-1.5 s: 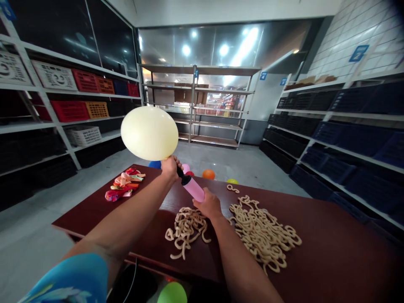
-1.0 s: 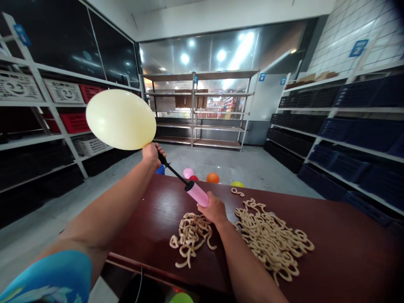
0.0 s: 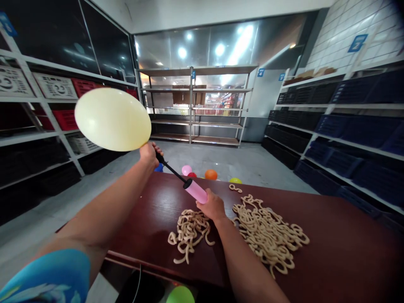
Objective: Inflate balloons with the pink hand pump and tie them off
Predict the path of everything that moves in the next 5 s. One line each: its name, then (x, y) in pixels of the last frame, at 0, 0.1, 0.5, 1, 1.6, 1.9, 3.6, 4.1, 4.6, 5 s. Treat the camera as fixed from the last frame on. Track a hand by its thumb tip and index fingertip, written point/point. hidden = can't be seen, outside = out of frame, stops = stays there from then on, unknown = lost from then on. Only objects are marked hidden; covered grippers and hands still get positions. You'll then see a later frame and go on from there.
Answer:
pale yellow balloon: (113, 120) (122, 134) (143, 142) (114, 127) (128, 137) (105, 117) hidden (218, 166) (221, 168) (186, 162)
pink hand pump: (196, 191) (195, 193) (194, 191) (196, 191) (194, 191) (195, 190) (235, 219) stops
left hand: (157, 146)/(153, 146) (163, 154)/(159, 154) (174, 162)/(170, 163) (157, 148)/(153, 148) (165, 156)/(161, 156) (151, 142)/(147, 142) unknown

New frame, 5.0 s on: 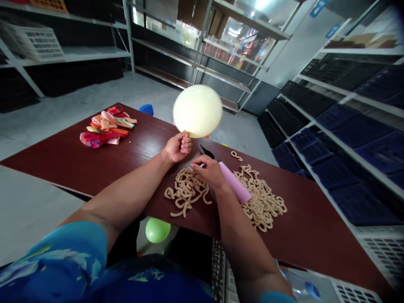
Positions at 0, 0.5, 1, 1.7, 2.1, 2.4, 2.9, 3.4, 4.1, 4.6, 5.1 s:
pale yellow balloon: (198, 111) (198, 121) (215, 127) (223, 130) (205, 120) (191, 113) (241, 136) (204, 123) (207, 124) (205, 123) (204, 121)
beige S-shaped balloon clip: hidden (202, 160) (203, 153) (205, 151) (178, 112) (190, 138) (194, 142) (196, 144) (198, 146) stops
left hand: (187, 133)/(185, 135) (192, 134)/(191, 139) (205, 148)/(205, 154) (201, 147)/(200, 152) unknown
right hand: (192, 164)/(192, 165) (203, 155)/(200, 154) (207, 155)/(202, 154) (211, 151)/(210, 150) (193, 135)/(188, 124) (203, 146)/(200, 153) (199, 147)/(192, 145) (200, 147)/(199, 149) (199, 148)/(199, 147) (200, 148)/(201, 151) (203, 147)/(204, 149)

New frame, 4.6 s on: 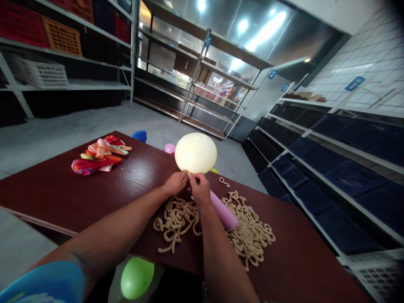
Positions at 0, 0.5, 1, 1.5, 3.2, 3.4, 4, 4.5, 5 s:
pale yellow balloon: (196, 153) (195, 152) (194, 150) (194, 152) (189, 147) hidden hidden hidden hidden
red printed balloon: hidden hidden hidden hidden hidden hidden hidden (128, 131) (176, 173)
beige S-shaped balloon clip: (190, 175) (191, 175) (190, 176) (189, 176) (183, 161) hidden hidden hidden hidden
left hand: (190, 174)/(190, 181) (192, 174)/(194, 180) (190, 173)/(191, 180) (191, 172)/(190, 181) (181, 161)/(179, 162) unknown
right hand: (191, 176)/(192, 178) (193, 175)/(195, 177) (193, 175)/(193, 174) (192, 175)/(191, 176) (189, 177)/(188, 170) (189, 177)/(188, 170) (188, 178)/(186, 172) (188, 177)/(185, 172) (182, 177)/(185, 168)

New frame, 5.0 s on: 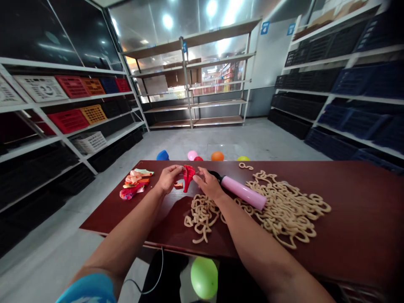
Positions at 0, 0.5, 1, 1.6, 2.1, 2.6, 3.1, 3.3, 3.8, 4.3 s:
pink hand pump: (243, 193) (243, 193) (243, 193) (231, 185) (216, 192) (207, 188) (200, 178) (201, 179) (201, 177) (203, 174)
red printed balloon: (188, 175) (201, 167) (181, 171) (177, 171) (176, 171) (176, 172) (169, 170) (164, 171) (160, 166) (134, 130)
peach uninflated balloon: (179, 185) (171, 179) stops
left hand: (183, 167)/(184, 170) (205, 181)/(207, 174) (186, 166)/(189, 164) (183, 167)/(184, 164) (181, 167)/(181, 163) (185, 167)/(183, 163) (173, 163)/(173, 161) (169, 162)/(173, 161) (167, 151)/(173, 159) (150, 124)/(150, 135)
right hand: (195, 177)/(196, 168) (204, 168)/(205, 166) (204, 174)/(205, 165) (238, 197)/(242, 189) (228, 202)/(226, 186) (218, 197)/(216, 183) (208, 187)/(208, 171) (207, 187)/(210, 172) (205, 191)/(208, 171) (210, 185)/(211, 176)

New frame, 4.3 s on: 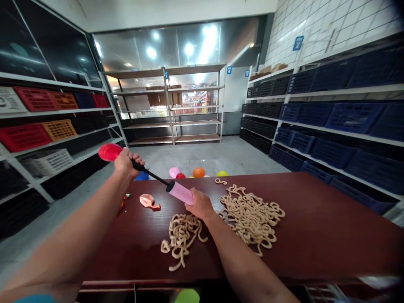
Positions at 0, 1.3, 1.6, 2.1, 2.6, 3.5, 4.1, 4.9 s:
pink hand pump: (181, 193) (184, 191) (180, 192) (181, 193) (182, 188) (190, 189) (185, 189) (184, 191)
red printed balloon: (110, 152) (93, 137) (127, 157) (135, 160) (134, 149) (143, 154) (92, 112) (92, 126)
left hand: (129, 146)/(128, 157) (125, 130)/(127, 146) (153, 153)/(157, 170) (159, 158)/(164, 174) (158, 147)/(159, 161) (168, 155)/(169, 166) (131, 121)/(132, 134) (136, 133)/(137, 147)

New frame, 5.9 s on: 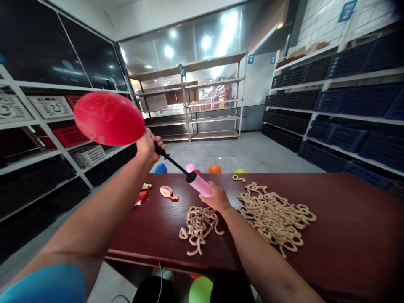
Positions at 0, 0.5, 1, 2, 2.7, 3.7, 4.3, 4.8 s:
red printed balloon: (109, 119) (145, 141) (106, 119) (110, 119) (135, 141) (130, 144) (133, 137) (107, 132)
left hand: (150, 126)/(151, 138) (175, 145)/(176, 157) (150, 131)/(147, 137) (151, 129)/(149, 138) (171, 150)/(173, 159) (165, 151)/(166, 159) (168, 146)/(170, 154) (154, 140)/(153, 149)

